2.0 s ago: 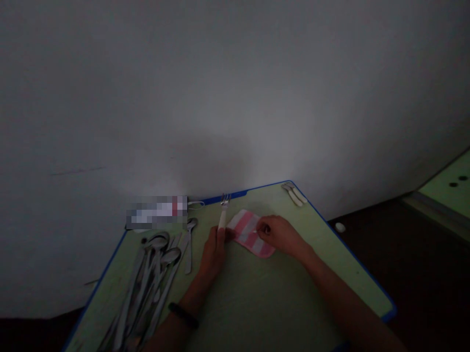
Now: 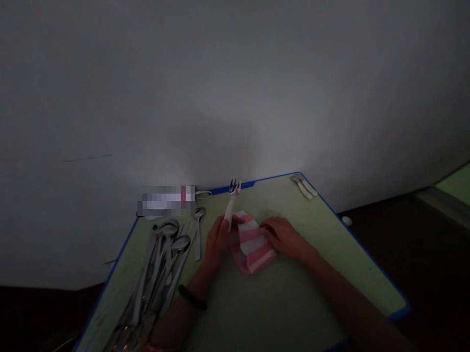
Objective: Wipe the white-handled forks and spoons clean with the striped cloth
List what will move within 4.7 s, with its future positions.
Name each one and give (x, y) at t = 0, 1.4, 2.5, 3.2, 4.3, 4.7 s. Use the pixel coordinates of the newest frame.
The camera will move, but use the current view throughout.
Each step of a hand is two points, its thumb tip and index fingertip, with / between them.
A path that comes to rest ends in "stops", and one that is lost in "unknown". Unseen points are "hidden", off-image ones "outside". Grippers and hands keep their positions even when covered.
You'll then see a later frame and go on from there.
white-handled fork: (231, 204) (241, 210) (258, 220) (260, 238) stops
pink and white striped cloth: (252, 243) (262, 234) (271, 219) (266, 221) (262, 219) (267, 216)
left hand: (228, 221)/(239, 221) (235, 225)/(244, 229) (252, 238)/(256, 240) (259, 243)/(265, 246) (262, 242)/(268, 236) (262, 244)/(261, 256)
right hand: (263, 231)/(260, 229) (269, 230)/(274, 226) (278, 213)/(274, 209) (276, 212)/(268, 220) (271, 212)/(264, 218) (277, 210)/(267, 216)

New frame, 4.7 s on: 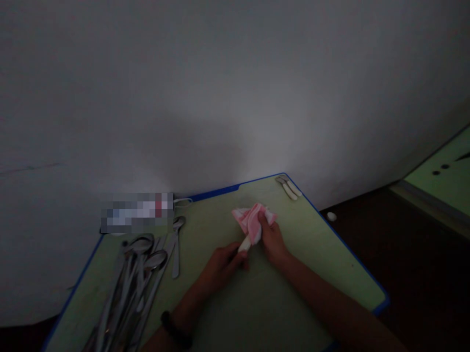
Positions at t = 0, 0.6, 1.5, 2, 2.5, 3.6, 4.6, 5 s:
white-handled fork: (246, 243) (239, 221) (231, 247) (230, 242) (232, 238) hidden (240, 237) (236, 242)
pink and white striped cloth: (253, 222) (241, 238) (250, 252) (251, 240) (250, 253) (242, 266) (251, 230) (250, 242)
left hand: (247, 253)/(247, 266) (241, 257)/(236, 274) (216, 241)/(221, 252) (214, 242)/(217, 254) (219, 246)/(222, 241) (228, 261)/(224, 276) (219, 244)/(226, 246) (222, 247)/(223, 246)
right hand: (262, 215)/(253, 222) (243, 230)/(239, 230) (245, 256)/(247, 255) (247, 239)/(246, 238) (241, 253)/(244, 254) (238, 272)/(244, 269) (256, 237)/(248, 231) (250, 249)/(248, 241)

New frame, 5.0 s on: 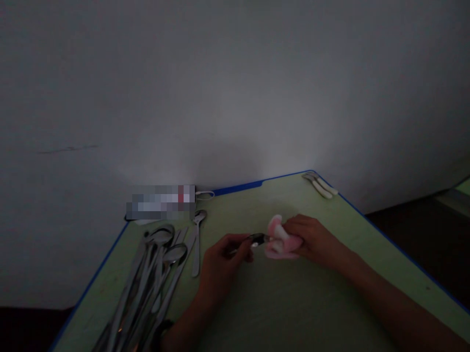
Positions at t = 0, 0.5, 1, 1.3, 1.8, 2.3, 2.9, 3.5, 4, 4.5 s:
white-handled fork: (265, 239) (268, 258) (263, 245) (268, 250) (267, 261) hidden hidden (268, 257) (278, 247) (256, 237)
pink and white striped cloth: (281, 240) (277, 259) (280, 256) (291, 255) (288, 267) (277, 271) (276, 263) (290, 265) (300, 250) (285, 247)
left hand: (250, 243)/(249, 242) (263, 266)/(270, 263) (250, 244)/(249, 253) (252, 246)/(249, 255) (258, 260)/(257, 277) (261, 269)/(262, 276) (263, 266)/(264, 278) (254, 254)/(254, 271) (253, 248)/(255, 262) (257, 246)/(259, 246)
right hand: (282, 248)/(279, 239) (276, 265)/(269, 251) (276, 257)/(276, 249) (283, 258)/(292, 259) (281, 270)/(284, 263) (274, 272)/(265, 256) (275, 267)/(271, 263) (282, 271)/(286, 267) (293, 256)/(290, 251) (279, 244)/(280, 250)

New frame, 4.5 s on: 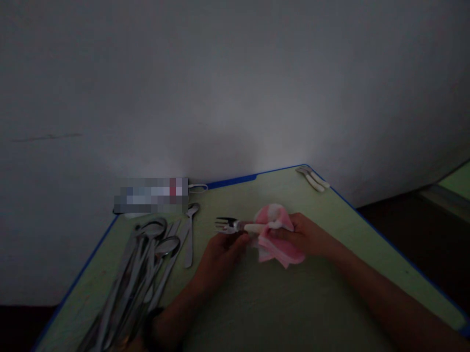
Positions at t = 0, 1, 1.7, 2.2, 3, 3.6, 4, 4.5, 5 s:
white-handled fork: (250, 228) (237, 234) (256, 244) (259, 246) (260, 253) (258, 237) (251, 228) (264, 241) (264, 232)
pink and white striped cloth: (278, 237) (270, 217) (257, 224) (265, 229) (272, 238) (277, 218) (270, 217) (256, 232) (256, 232)
left hand: (250, 236)/(252, 236) (232, 229)/(243, 238) (261, 251)/(262, 272) (261, 255)/(267, 268) (260, 266)/(267, 256) (253, 246)/(256, 264) (252, 241)/(259, 242) (263, 259)/(267, 273) (267, 259)/(267, 281)
right hand: (272, 234)/(273, 240) (279, 206)/(268, 208) (267, 222)/(260, 224) (267, 223)/(268, 232) (271, 236)/(272, 243) (283, 214)/(280, 221) (273, 218)/(271, 208) (271, 218)/(270, 234) (265, 227)/(262, 238)

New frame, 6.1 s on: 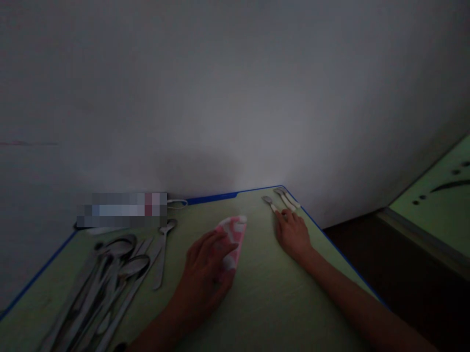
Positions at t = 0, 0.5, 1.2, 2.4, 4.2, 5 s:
pink and white striped cloth: (231, 242) (236, 237) (240, 237) (223, 232) (240, 215) (247, 213)
long steel round-bowled spoon: (121, 288) (121, 288) (121, 288) (121, 288) (195, 278) (202, 277)
left hand: (225, 268)/(236, 249) (228, 266)/(236, 248) (228, 266)/(234, 248) (129, 262)/(115, 278) (204, 259)/(201, 274) (188, 293)/(195, 292)
right hand: (278, 223)/(275, 212) (282, 214)/(277, 206) (285, 209)/(282, 199) (225, 232)/(221, 231) (229, 226)/(235, 221) (254, 217)/(252, 217)

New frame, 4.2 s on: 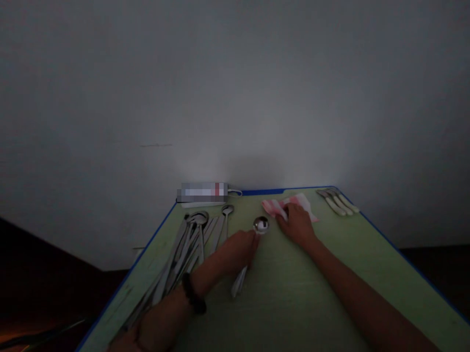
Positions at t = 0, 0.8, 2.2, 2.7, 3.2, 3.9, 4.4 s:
pink and white striped cloth: (288, 208) (296, 206) hidden (285, 223) stops
long steel round-bowled spoon: (250, 252) (255, 255) (277, 244) (280, 245) (276, 233) (279, 248) (280, 248)
left hand: (258, 239)/(254, 251) (246, 263)/(250, 265) (280, 249)/(284, 261) (283, 253)/(287, 261) (275, 243)/(281, 254) (280, 257)/(286, 261) (281, 256)/(286, 264)
right hand: (277, 216)/(283, 213) (303, 211)/(301, 210) unknown

